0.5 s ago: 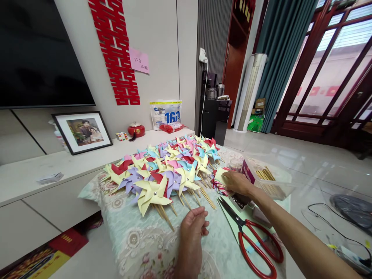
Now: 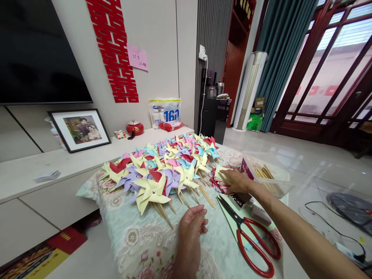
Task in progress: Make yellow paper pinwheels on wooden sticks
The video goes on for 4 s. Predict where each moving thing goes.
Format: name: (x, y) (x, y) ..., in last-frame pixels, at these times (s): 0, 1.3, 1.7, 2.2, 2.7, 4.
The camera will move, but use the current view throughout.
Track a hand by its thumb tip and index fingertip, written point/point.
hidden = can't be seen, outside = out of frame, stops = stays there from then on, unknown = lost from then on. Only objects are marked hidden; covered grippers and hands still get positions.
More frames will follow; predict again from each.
left hand: (207, 211)/(204, 208) (215, 212)/(212, 209) (231, 191)/(217, 183) (228, 188)/(216, 179) (228, 185)/(214, 178) (227, 184)/(216, 178)
right hand: (229, 194)/(220, 172) (223, 178)/(221, 165) (222, 164)/(222, 161) (218, 165)/(217, 163) (218, 165)/(217, 162) (222, 172)/(222, 169)

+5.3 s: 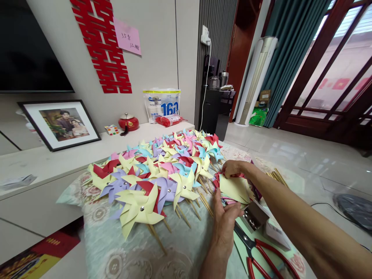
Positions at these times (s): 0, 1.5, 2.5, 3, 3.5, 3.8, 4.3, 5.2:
yellow paper square: (234, 188) (233, 187) (228, 181) (230, 181) (227, 180) hidden hidden (236, 186)
left hand: (241, 201)/(220, 188) (225, 204)/(212, 190) (219, 208)/(215, 194) (222, 213)/(231, 204) (241, 216)/(242, 207) (243, 217)/(243, 206) (241, 217)/(238, 202) (242, 216)/(235, 200)
right hand: (221, 176)/(221, 174) (231, 177)/(220, 165) (238, 193)/(228, 186) (241, 203)/(241, 212) (237, 185)/(227, 181) (221, 189)/(216, 178) (234, 193)/(218, 184) (224, 173)/(224, 167)

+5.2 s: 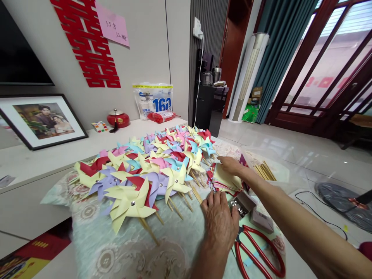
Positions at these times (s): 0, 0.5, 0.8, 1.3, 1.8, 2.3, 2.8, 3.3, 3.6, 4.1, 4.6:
left hand: (232, 206)/(226, 192) (233, 205)/(224, 192) (233, 205)/(226, 193) (215, 213)/(217, 201) (190, 264)/(201, 242) stops
right hand: (216, 166)/(216, 162) (216, 167)/(215, 163) (221, 162)/(218, 159) (229, 183)/(224, 180) (223, 186)/(222, 180) (223, 184)/(222, 178) (223, 186)/(222, 180) stops

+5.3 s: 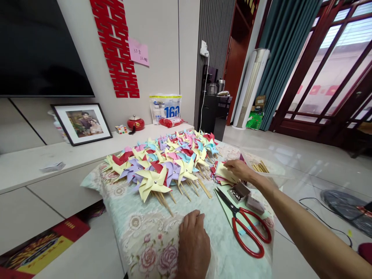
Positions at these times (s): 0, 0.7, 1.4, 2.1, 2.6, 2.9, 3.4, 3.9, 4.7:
yellow paper square: (224, 171) (222, 170) (224, 165) (226, 160) (224, 169) (224, 170) (230, 164) (210, 207) (198, 243)
left hand: (196, 231)/(205, 216) (196, 232)/(205, 216) (196, 232)/(205, 216) (197, 233)/(206, 216) (196, 232)/(205, 217) (196, 232)/(205, 217) (196, 232)/(206, 217) (192, 230)/(195, 211) (189, 255)/(197, 245)
right hand: (224, 169)/(225, 169) (228, 179)/(229, 173) (228, 172)/(228, 168) (237, 163)/(231, 163) (227, 175)/(227, 170) (228, 175)/(228, 170) (242, 169)/(234, 168) (224, 209)/(219, 215) (212, 248)/(201, 232)

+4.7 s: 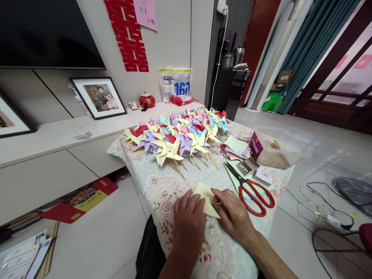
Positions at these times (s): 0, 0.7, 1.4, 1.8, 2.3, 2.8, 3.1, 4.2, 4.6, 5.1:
left hand: (199, 207)/(206, 201) (196, 208)/(203, 207) (198, 207)/(198, 210) (195, 203)/(195, 205) (193, 201)/(192, 205) (191, 201)/(191, 200) (191, 202)/(191, 199) (207, 225)/(206, 208) (201, 226)/(200, 209) (198, 227)/(197, 212)
right hand: (219, 204)/(211, 190) (228, 204)/(222, 183) (219, 203)/(216, 185) (217, 196)/(215, 183) (214, 195)/(213, 183) (214, 195)/(211, 183) (214, 196)/(210, 185) (213, 216)/(202, 208) (219, 215)/(208, 206) (222, 202)/(214, 196)

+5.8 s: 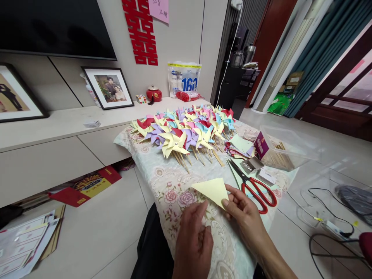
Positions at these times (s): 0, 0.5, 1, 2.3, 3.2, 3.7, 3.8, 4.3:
yellow paper square: (213, 190) (211, 199) (209, 202) (205, 197) stops
left hand: (201, 225)/(207, 204) (204, 202)/(204, 194) (196, 212)/(206, 203) (198, 205)/(203, 205) (199, 204)/(204, 193) (199, 205)/(202, 193) stops
right hand: (223, 198)/(222, 186) (229, 203)/(224, 187) (221, 205)/(213, 208) (211, 197)/(209, 196) (211, 198)/(206, 194) stops

